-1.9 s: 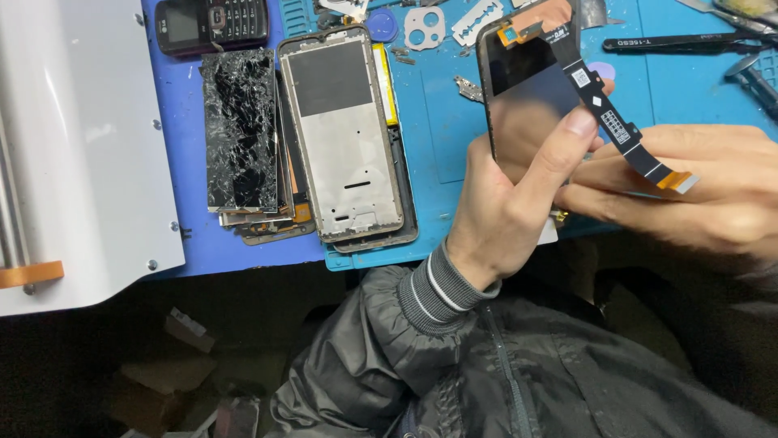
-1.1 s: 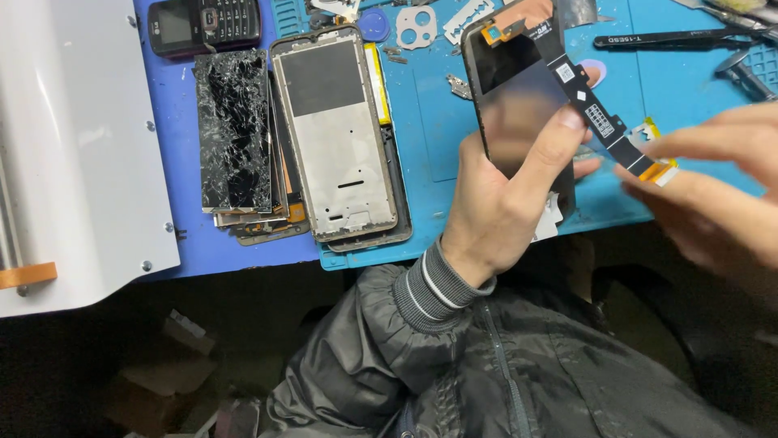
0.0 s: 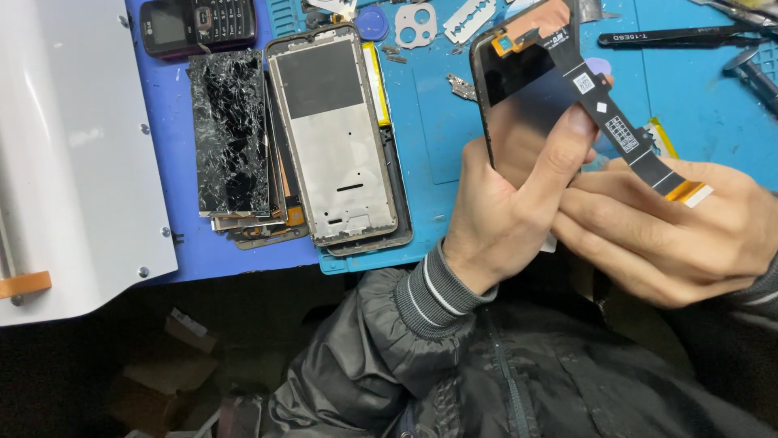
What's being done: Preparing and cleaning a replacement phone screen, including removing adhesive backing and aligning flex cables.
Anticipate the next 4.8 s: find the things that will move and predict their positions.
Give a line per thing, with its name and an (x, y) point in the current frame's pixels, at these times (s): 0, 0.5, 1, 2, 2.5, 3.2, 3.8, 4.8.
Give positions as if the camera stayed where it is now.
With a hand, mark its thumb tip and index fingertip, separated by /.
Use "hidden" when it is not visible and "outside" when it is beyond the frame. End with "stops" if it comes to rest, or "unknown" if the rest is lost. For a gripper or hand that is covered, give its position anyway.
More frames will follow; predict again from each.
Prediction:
replacement phone screen with flex cable: (530, 103) (522, 105) (522, 100) (508, 103) (498, 100) (490, 103) (490, 99) (510, 90)
left hand: (580, 129)/(595, 116) (568, 117)/(593, 113) (559, 116)/(588, 83) (551, 141)/(578, 98) (549, 137)/(574, 95) (546, 134)/(557, 65) (532, 124)/(544, 61) (579, 134)/(583, 99)
right hand: (597, 220)/(554, 220) (596, 232)/(572, 211) (584, 209)/(563, 202) (551, 216)/(571, 203) (570, 203)/(580, 185) (574, 221)/(595, 213) (571, 239)/(575, 233) (565, 228)/(565, 195)

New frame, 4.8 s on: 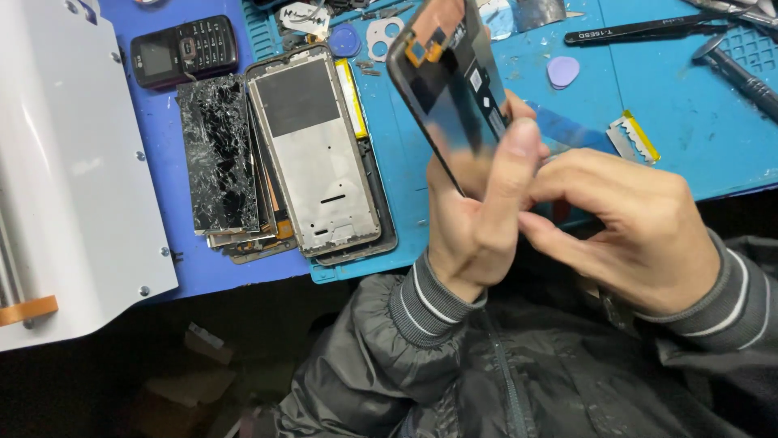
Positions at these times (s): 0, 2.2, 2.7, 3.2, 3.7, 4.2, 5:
replacement phone screen with flex cable: (456, 103) (419, 115) (390, 100) (385, 93) (394, 89) (397, 108) (379, 115)
razor blade with yellow edge: (632, 139) (632, 139) (632, 139) (632, 139) (572, 96) (580, 125) (517, 175)
left hand: (520, 139)/(525, 107) (399, 99)/(450, 24) (369, 90)/(427, 19) (367, 95)/(421, 17) (383, 92)/(434, 20) (374, 99)/(428, 19) (345, 125)/(407, 36)

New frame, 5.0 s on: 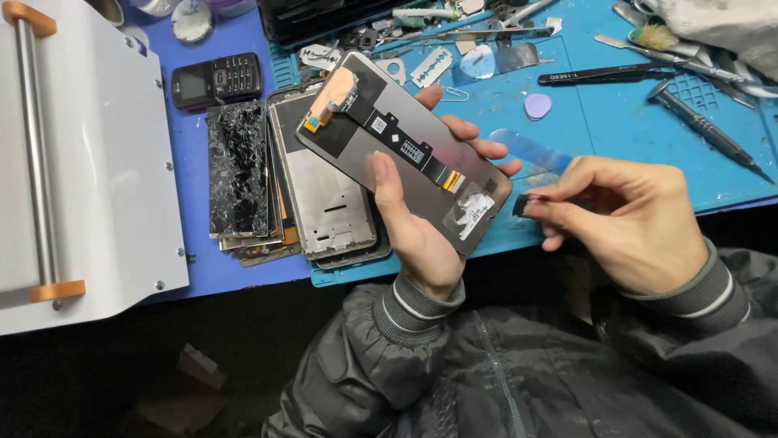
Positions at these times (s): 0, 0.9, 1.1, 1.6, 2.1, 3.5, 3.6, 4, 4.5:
replacement phone screen with flex cable: (405, 152) (402, 156) (400, 153) (417, 143) (402, 165) (447, 128) (437, 128) (449, 124) (436, 125)
razor blade with yellow edge: (524, 206) (506, 186) (503, 190) (510, 190) (506, 194) (512, 186) (510, 187) (514, 185) (509, 190)
left hand: (377, 159)/(431, 89) (368, 212)/(435, 101) (364, 212)/(431, 100) (376, 202)/(455, 102) (369, 224)/(432, 106) (396, 165)/(491, 92) (386, 167)/(477, 91) (408, 171)/(493, 94) (398, 167)/(481, 93)
right hand: (538, 209)/(548, 211) (510, 206)/(527, 199) (508, 212)/(524, 203) (509, 204)/(525, 195) (509, 209)/(525, 202) (514, 199)/(521, 184) stops

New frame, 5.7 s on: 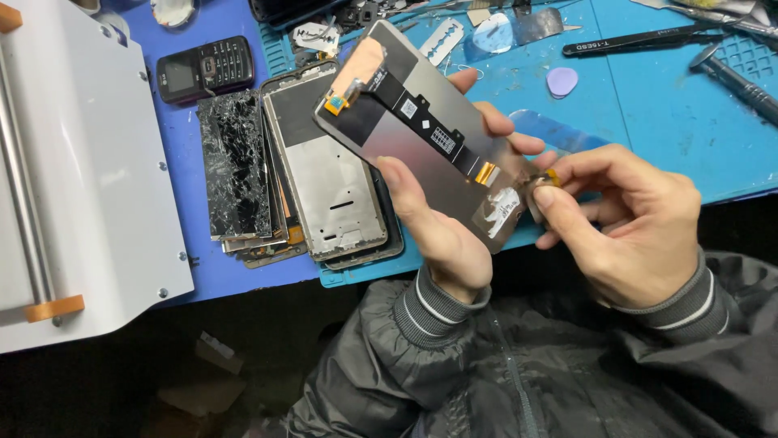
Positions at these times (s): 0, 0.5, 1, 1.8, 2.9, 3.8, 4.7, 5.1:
replacement phone screen with flex cable: (425, 136) (427, 144) (427, 135) (432, 127) (435, 123) (441, 122) (427, 127) (440, 123)
left hand: (381, 165)/(470, 77) (440, 191)/(469, 90) (421, 165)/(463, 79) (489, 135)/(499, 91) (512, 161)/(485, 106) (520, 164)/(496, 117) (501, 158)/(485, 94) (511, 167)/(517, 133)
right hand: (540, 199)/(551, 182) (529, 201)/(541, 186) (540, 192)/(550, 175) (549, 190)/(561, 174) (531, 203)/(535, 174) (529, 199)/(537, 180) (533, 194)/(542, 179) (530, 197)/(532, 181)

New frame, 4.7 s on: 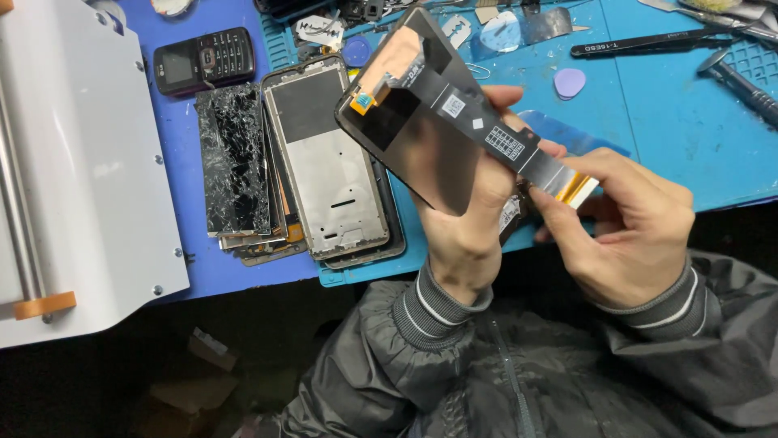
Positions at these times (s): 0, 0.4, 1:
replacement phone screen with flex cable: (435, 124) (449, 120) (453, 118)
left hand: (512, 158)/(497, 92) (521, 168)/(528, 133) (527, 165)/(512, 103)

